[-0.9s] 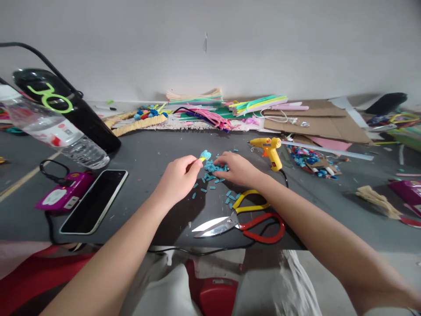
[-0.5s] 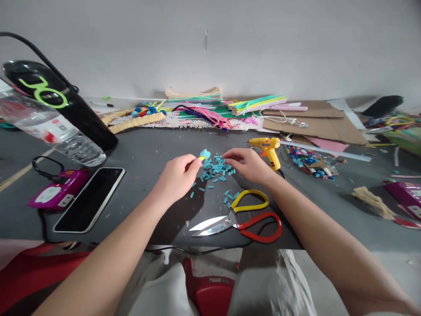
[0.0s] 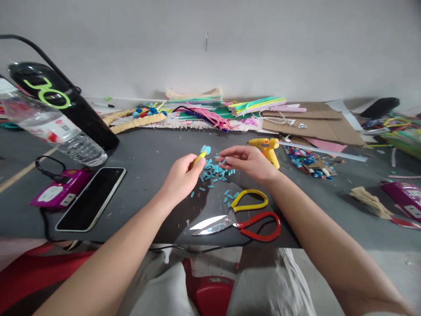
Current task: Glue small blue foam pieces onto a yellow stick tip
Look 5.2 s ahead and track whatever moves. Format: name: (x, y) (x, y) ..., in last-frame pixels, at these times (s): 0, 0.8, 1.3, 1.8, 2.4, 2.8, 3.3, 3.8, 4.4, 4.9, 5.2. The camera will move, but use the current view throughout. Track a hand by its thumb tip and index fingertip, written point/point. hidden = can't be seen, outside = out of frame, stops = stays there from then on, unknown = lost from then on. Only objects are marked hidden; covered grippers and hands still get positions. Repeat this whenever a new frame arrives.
yellow stick with blue foam tip: (203, 155) (204, 152) (204, 154) (207, 156) (209, 157) (208, 156) (210, 156) (210, 156) (210, 161) (211, 164) (211, 165)
left hand: (206, 160)/(203, 170) (214, 160)/(208, 169) (215, 163)/(208, 170) (216, 164)/(211, 172) (213, 165)/(204, 176) (214, 164)/(207, 174) (216, 164)/(209, 174) (216, 161)/(210, 173) (211, 166)/(203, 178) (212, 170)/(202, 181) (212, 170)/(201, 182)
right hand: (225, 160)/(221, 155) (220, 162)/(217, 153) (217, 164)/(216, 163) (215, 170)/(217, 166) (214, 170)/(213, 166) (216, 166)/(217, 167) (219, 167)/(220, 170) (221, 168)/(225, 168) (222, 163)/(222, 165) stops

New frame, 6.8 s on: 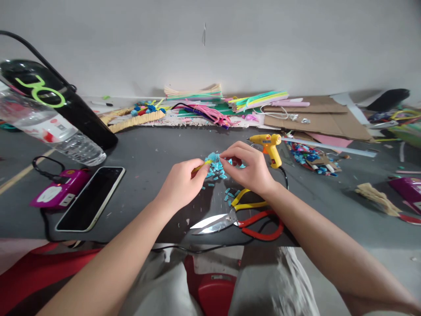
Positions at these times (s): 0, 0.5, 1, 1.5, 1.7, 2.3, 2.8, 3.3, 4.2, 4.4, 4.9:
yellow hot glue gun: (269, 143) (269, 143) (269, 143) (269, 143) (271, 143) (255, 155) (249, 159) (249, 159) (266, 146) stops
left hand: (211, 166)/(199, 180) (212, 168)/(196, 181) (207, 161)/(206, 174) (209, 160)/(207, 171) (212, 161)/(207, 173) (207, 160)/(200, 174) (208, 161)/(198, 174) (209, 161)/(198, 174) (208, 161)/(204, 170) stops
right hand: (222, 162)/(219, 161) (220, 163)/(216, 161) (231, 151)/(239, 162) (271, 159)/(292, 171) (261, 152)/(273, 155) (244, 166)/(249, 176) (240, 171)/(254, 180) (242, 171)/(254, 180) unknown

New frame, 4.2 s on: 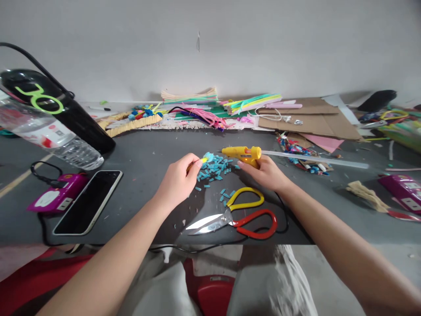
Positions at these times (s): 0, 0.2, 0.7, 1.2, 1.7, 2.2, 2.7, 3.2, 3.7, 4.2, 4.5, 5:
yellow stick with blue foam tip: (205, 160) (205, 160) (204, 160) (204, 160) (206, 160) (210, 160) (205, 153) (212, 157) (211, 158) (212, 163) stops
small blue foam piece: hidden (246, 167) (246, 167) (246, 168) (235, 168) (216, 167) (215, 162) (217, 164) (223, 161) (222, 164) stops
left hand: (203, 163)/(200, 171) (203, 163)/(199, 171) (202, 163)/(199, 171) (202, 162)/(198, 172) (206, 162)/(200, 172) (216, 165)/(211, 173) (210, 159)/(202, 171) (217, 163)/(211, 176) (210, 160)/(207, 172) (212, 165)/(208, 175) stops

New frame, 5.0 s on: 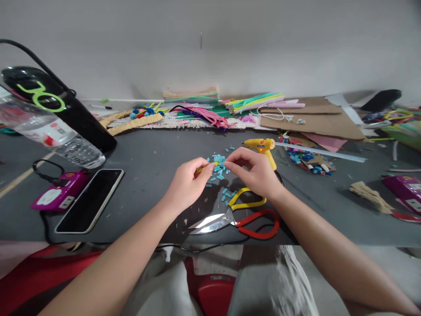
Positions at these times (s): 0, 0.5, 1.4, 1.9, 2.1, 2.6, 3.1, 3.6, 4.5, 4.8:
right hand: (225, 164)/(227, 167) (227, 163)/(228, 163) (226, 167)/(225, 165) (227, 165)/(225, 163) (228, 166)/(226, 164) (227, 166)/(225, 165) (228, 166)/(226, 164) (227, 167)/(225, 165) (231, 161)/(240, 172) (227, 165)/(224, 163)

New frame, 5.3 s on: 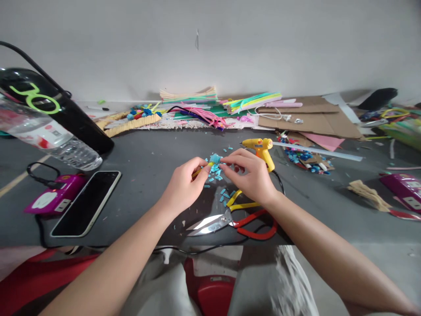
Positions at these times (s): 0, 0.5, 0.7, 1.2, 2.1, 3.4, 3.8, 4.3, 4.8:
yellow stick with blue foam tip: (210, 163) (210, 162) (208, 161) (208, 159) (204, 160) (206, 162) (206, 162) (204, 158) (204, 157)
yellow hot glue gun: (261, 147) (261, 147) (261, 147) (261, 147) (241, 161) (242, 163) (243, 162) (263, 147) (262, 150)
left hand: (213, 167)/(210, 174) (209, 164)/(208, 174) (206, 162)/(204, 174) (205, 160)/(206, 170) (202, 162)/(196, 174) (204, 163)/(198, 177) (204, 164)/(202, 174) (201, 160)/(199, 170) (202, 160)/(199, 171)
right hand: (224, 166)/(219, 164) (230, 161)/(230, 161) (228, 165)/(233, 167) (261, 163)/(277, 166) (234, 173)/(229, 171) (234, 176)/(223, 163) (235, 173)/(224, 161) (252, 157)/(258, 162) (266, 172)/(282, 176)

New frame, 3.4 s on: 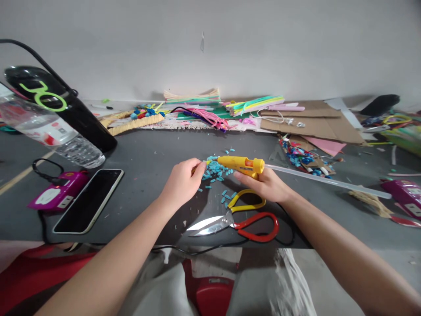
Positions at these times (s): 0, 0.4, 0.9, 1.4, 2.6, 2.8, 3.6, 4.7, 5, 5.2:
yellow stick with blue foam tip: (209, 162) (209, 162) (206, 159) (207, 158) (206, 156) (204, 155) (210, 157) (209, 160) stops
yellow hot glue gun: (245, 165) (246, 164) (265, 149) stops
left hand: (206, 164)/(200, 178) (207, 164)/(204, 175) (204, 161)/(201, 171) (205, 161)/(202, 171) (210, 163)/(206, 170) (209, 162)/(205, 170) (213, 164)/(208, 173) (207, 161)/(205, 172) stops
right hand: (236, 177)/(226, 164) (237, 174)/(226, 163) (254, 159)/(260, 164) (268, 175)/(284, 179) (208, 174)/(211, 171) (210, 171)/(208, 168) (216, 164)/(217, 167) (218, 161)/(219, 162) (218, 160)/(220, 162) (221, 158)/(221, 161)

